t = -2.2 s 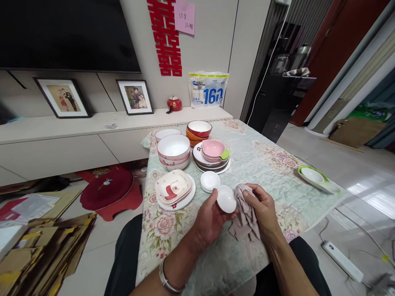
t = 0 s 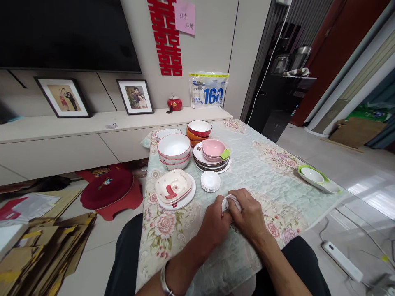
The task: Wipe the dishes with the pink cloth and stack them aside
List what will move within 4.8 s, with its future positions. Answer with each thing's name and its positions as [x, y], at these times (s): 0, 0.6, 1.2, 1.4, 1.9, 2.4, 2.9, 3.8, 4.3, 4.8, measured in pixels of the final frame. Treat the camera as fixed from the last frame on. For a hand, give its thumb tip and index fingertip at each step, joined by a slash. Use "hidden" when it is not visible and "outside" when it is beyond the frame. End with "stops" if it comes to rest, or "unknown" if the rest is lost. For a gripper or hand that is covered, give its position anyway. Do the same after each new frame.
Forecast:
pink cloth: [233, 202] [233, 204] [243, 207] [241, 206] [232, 201] [234, 203] [230, 204] [231, 199] [232, 200] [230, 207]
left hand: [228, 212]/[231, 208] [226, 212]/[232, 209] [225, 204]/[226, 196] [229, 204]/[230, 203] [226, 199]/[227, 204] [220, 197]/[224, 198] [224, 200]/[227, 206] [221, 201]/[224, 205] [222, 204]/[227, 204] [220, 200]/[225, 201]
right hand: [233, 199]/[229, 194] [233, 201]/[226, 196] [244, 190]/[244, 181] [241, 192]/[239, 180] [231, 198]/[227, 192] [235, 197]/[234, 183] [234, 200]/[226, 193] [234, 201]/[227, 193] [236, 200]/[229, 191] [231, 197]/[226, 195]

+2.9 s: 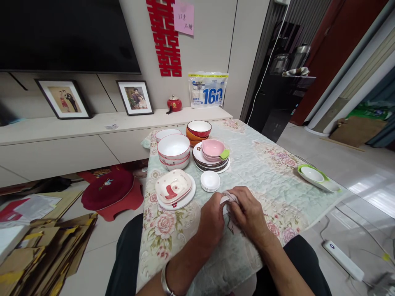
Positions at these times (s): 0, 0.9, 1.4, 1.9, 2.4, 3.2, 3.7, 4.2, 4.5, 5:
pink cloth: [230, 204] [231, 199] [232, 200] [230, 207] [230, 200] [231, 203] [232, 207] [230, 212] [243, 208] [236, 203]
left hand: [224, 200]/[227, 206] [221, 201]/[224, 205] [222, 204]/[227, 204] [220, 200]/[225, 201] [222, 203]/[227, 205] [223, 202]/[227, 205] [223, 203]/[229, 200] [219, 197]/[223, 197] [222, 198]/[223, 194] [235, 209]/[232, 188]
right hand: [234, 200]/[226, 193] [233, 200]/[227, 192] [235, 200]/[229, 191] [231, 197]/[226, 195] [235, 200]/[228, 191] [234, 199]/[228, 191] [236, 200]/[228, 190] [229, 198]/[228, 202] [248, 190]/[239, 184] [234, 199]/[232, 195]

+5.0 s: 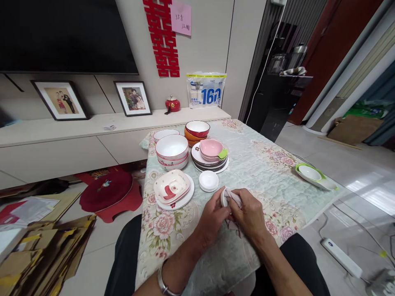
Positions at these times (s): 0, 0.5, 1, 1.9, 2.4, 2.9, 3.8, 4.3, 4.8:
pink cloth: [234, 202] [235, 216] [236, 209] [242, 210] [243, 214] [242, 215] [228, 205] [231, 213] [232, 216]
small white dish: [224, 198] [222, 196] [226, 199] [227, 198] [230, 199] [226, 197] [222, 198] [221, 191] [221, 191]
left hand: [233, 208]/[230, 188] [231, 200]/[228, 187] [238, 208]/[229, 189] [230, 199]/[227, 186] [227, 196]/[226, 196] [231, 201]/[226, 200] [230, 202]/[229, 197] [225, 196]/[224, 189] [225, 197]/[224, 191]
right hand: [233, 198]/[230, 195] [230, 202]/[223, 202] [232, 199]/[227, 196] [241, 189]/[238, 187] [234, 204]/[231, 198] [235, 194]/[235, 186] [230, 199]/[224, 190] [231, 198]/[228, 192] [229, 199]/[226, 196]

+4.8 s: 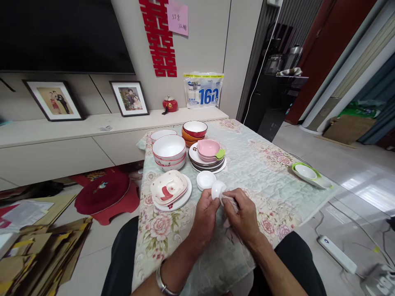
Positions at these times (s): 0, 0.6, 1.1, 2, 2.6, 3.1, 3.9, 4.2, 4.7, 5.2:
pink cloth: [229, 216] [237, 220] [240, 224] [237, 221] [235, 226] [236, 223] [236, 234] [239, 225] [235, 227] [241, 219]
small white dish: [218, 191] [227, 196] [227, 200] [222, 193] [218, 193] [224, 198] [219, 199] [223, 195] [217, 192] [230, 196]
left hand: [222, 197]/[221, 191] [229, 204]/[226, 202] [230, 205]/[228, 208] [226, 198]/[225, 194] [223, 199]/[221, 196] [230, 208]/[224, 210] [228, 203]/[224, 206] [226, 201]/[222, 202] [222, 196]/[221, 189] [224, 203]/[230, 197]
right hand: [226, 199]/[223, 196] [237, 186]/[233, 187] [236, 190]/[230, 186] [237, 190]/[235, 181] [230, 196]/[225, 192] [235, 191]/[229, 186] [228, 200]/[220, 189] [236, 190]/[229, 183] [231, 196]/[228, 192] [245, 186]/[239, 182]

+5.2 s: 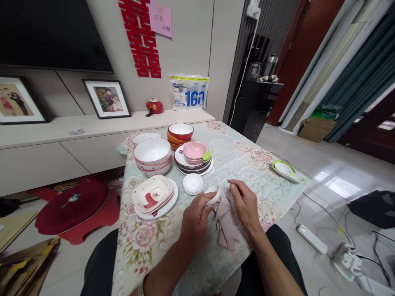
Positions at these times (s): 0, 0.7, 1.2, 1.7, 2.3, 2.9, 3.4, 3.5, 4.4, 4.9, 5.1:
pink cloth: [227, 219] [227, 220] [227, 220] [227, 220] [227, 220] [227, 220] [227, 220] [227, 220] [227, 224] [223, 217] [218, 217]
small white dish: [214, 197] [264, 171] [285, 167] [283, 167] [279, 167] stops
small white dish: [193, 183] [193, 183] [193, 183] [193, 183] [193, 183] [192, 184] [192, 183] [194, 183] [207, 199] [207, 197] [203, 194]
left hand: [210, 205]/[216, 198] [225, 223]/[234, 207] [225, 225]/[234, 212] [225, 224]/[234, 212] [228, 230]/[235, 213] [224, 223]/[232, 213] [213, 213]/[223, 207] [210, 211]/[220, 205] [199, 192]/[206, 187] [205, 193]/[211, 186] [205, 194]/[210, 186]
right hand: [230, 186]/[225, 183] [274, 173]/[269, 172] [294, 171]/[292, 170] [290, 170]/[292, 171] [237, 175]/[237, 179] [199, 181]/[205, 185] [201, 179]/[205, 182] [204, 178]/[207, 181] [218, 195]/[215, 194] [214, 190]/[212, 190] [207, 193]/[204, 192]

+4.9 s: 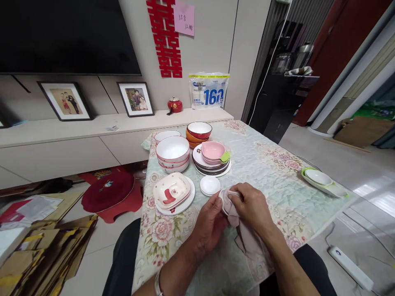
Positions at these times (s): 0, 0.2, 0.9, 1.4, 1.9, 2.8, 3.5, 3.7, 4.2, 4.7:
pink cloth: [242, 225] [237, 224] [240, 226] [239, 225] [234, 219] [241, 223] [230, 198] [233, 207] [229, 204] [227, 201]
left hand: [224, 197]/[230, 190] [224, 198]/[229, 189] [222, 198]/[228, 193] [222, 198]/[227, 191] [221, 197]/[228, 193] [218, 195]/[226, 194] [222, 197]/[228, 194] [225, 200]/[225, 189] [234, 210]/[232, 194] [226, 206]/[225, 194]
right hand: [233, 194]/[230, 193] [226, 196]/[222, 195] [226, 201]/[221, 199] [225, 199]/[221, 195] [226, 197]/[223, 193] [230, 211]/[223, 210] [226, 193]/[224, 193] [227, 194]/[228, 192] [227, 198]/[218, 193] [224, 196]/[221, 199]

